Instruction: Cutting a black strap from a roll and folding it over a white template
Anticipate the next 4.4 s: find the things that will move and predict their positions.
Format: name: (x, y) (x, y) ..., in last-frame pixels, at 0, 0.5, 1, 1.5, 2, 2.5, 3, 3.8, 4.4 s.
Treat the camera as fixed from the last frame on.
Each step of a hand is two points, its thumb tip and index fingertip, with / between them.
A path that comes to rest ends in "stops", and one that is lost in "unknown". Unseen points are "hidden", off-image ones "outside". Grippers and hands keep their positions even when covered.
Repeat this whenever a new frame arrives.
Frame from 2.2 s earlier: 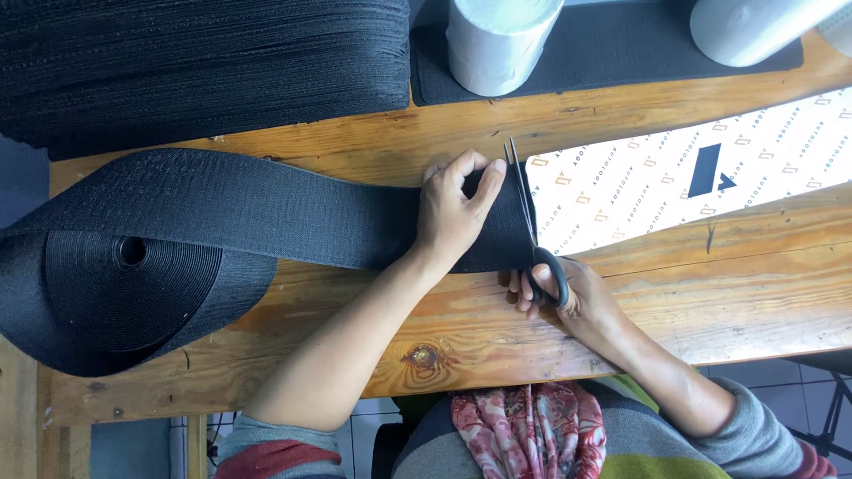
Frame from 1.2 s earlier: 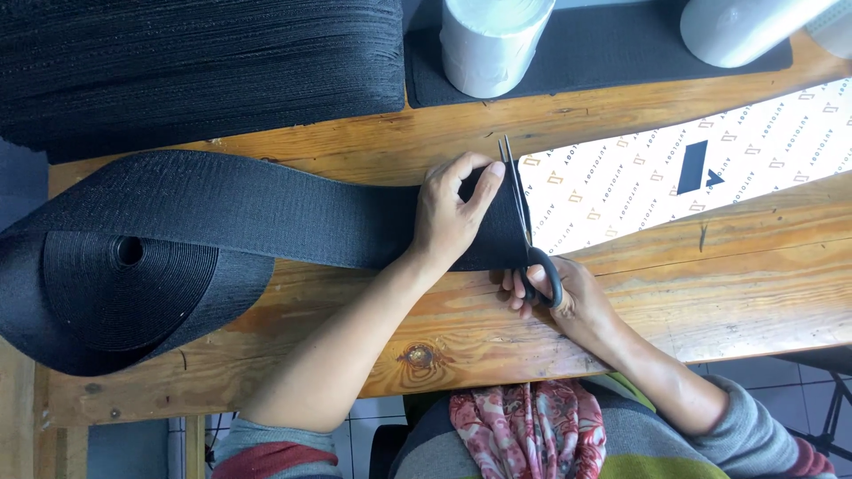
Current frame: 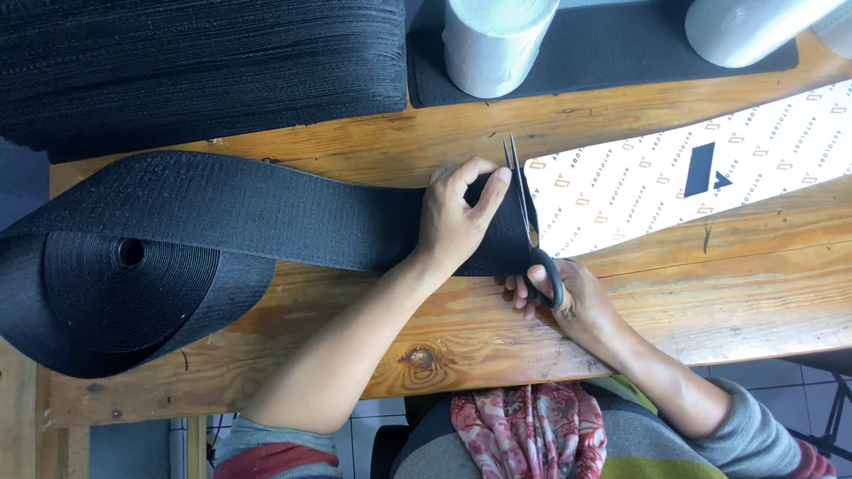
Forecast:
black-handled scissors: (530, 243) (530, 244) (537, 240) (542, 243) (539, 237) (572, 220) (574, 198) (545, 235) (572, 200)
roll of black strap: (145, 262) (145, 262) (154, 253) (165, 247) (152, 252) (145, 261) (146, 251) (151, 246) (150, 244)
left hand: (506, 172)/(503, 180) (506, 171)/(503, 178) (516, 176)/(513, 183) (522, 177)/(519, 185) (523, 181)/(518, 190) (504, 169)/(498, 171) (475, 169)/(471, 168) (469, 181)/(453, 157) (456, 181)/(435, 176)
right hand: (527, 263)/(521, 298) (523, 261)/(516, 299) (526, 263)/(519, 296) (532, 264)/(526, 298) (533, 259)/(534, 282) (565, 241)/(538, 278) (564, 235)/(562, 253) (551, 279)/(544, 271) (569, 253)/(553, 244)

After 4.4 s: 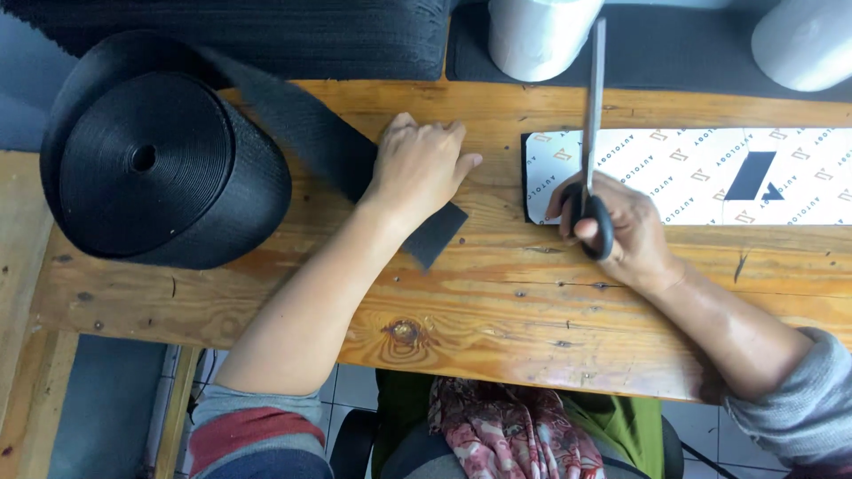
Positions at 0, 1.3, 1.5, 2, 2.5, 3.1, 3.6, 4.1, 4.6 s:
black-handled scissors: (587, 180) (554, 179) (548, 186) (534, 198) (520, 207) (523, 202) (645, 100) (625, 120) (608, 133)
roll of black strap: (160, 157) (173, 169) (171, 166) (173, 163) (168, 159) (190, 165) stops
left hand: (473, 159)/(452, 151) (506, 201)/(487, 148) (462, 201)/(479, 157) (462, 247)/(482, 160) (396, 271)/(426, 186) (459, 252)/(442, 173) (538, 167)/(505, 120) (536, 179)/(522, 123) (516, 196)/(513, 145)
right hand: (574, 232)/(561, 230) (537, 217)/(549, 214) (533, 226)/(547, 223) (525, 236)/(548, 232) (516, 241)/(542, 240) (522, 242)/(547, 235) (622, 134)/(624, 151) (604, 146)/(604, 164) (585, 164)/(589, 175)

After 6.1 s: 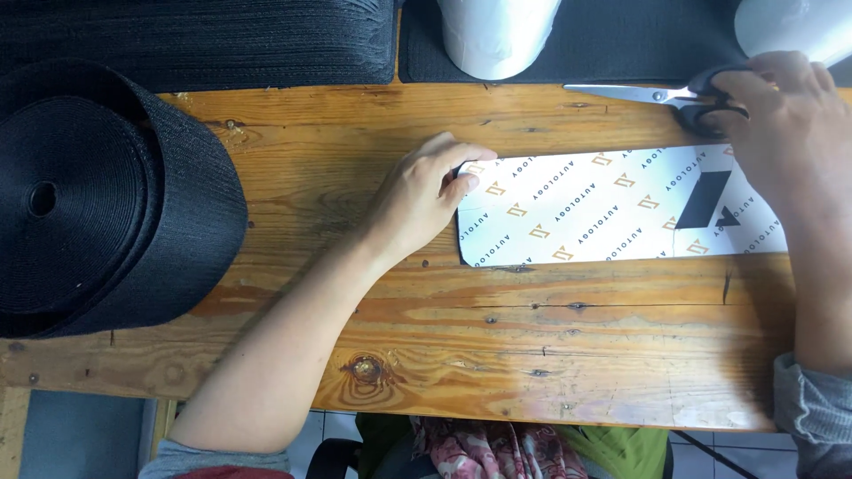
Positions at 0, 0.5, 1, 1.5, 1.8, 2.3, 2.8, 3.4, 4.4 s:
white printed template: (686, 202) (678, 198) (673, 196) (661, 186) (664, 181) (661, 182) (652, 198) (638, 201) (644, 202)
left hand: (467, 178)/(490, 160) (478, 164)/(497, 136) (491, 171)/(483, 189) (475, 156)/(429, 179) (472, 185)/(480, 179) (476, 184)/(469, 191) (471, 163)/(438, 174) (444, 127)/(417, 149) (439, 135)/(435, 128)
right hand: (717, 113)/(721, 81) (585, 181)/(588, 130) (602, 163)/(642, 145) (638, 134)/(656, 135) (646, 128)/(655, 126) (644, 130)/(647, 128) (621, 146)/(627, 141) (611, 158)/(621, 136) (611, 158)/(610, 133)

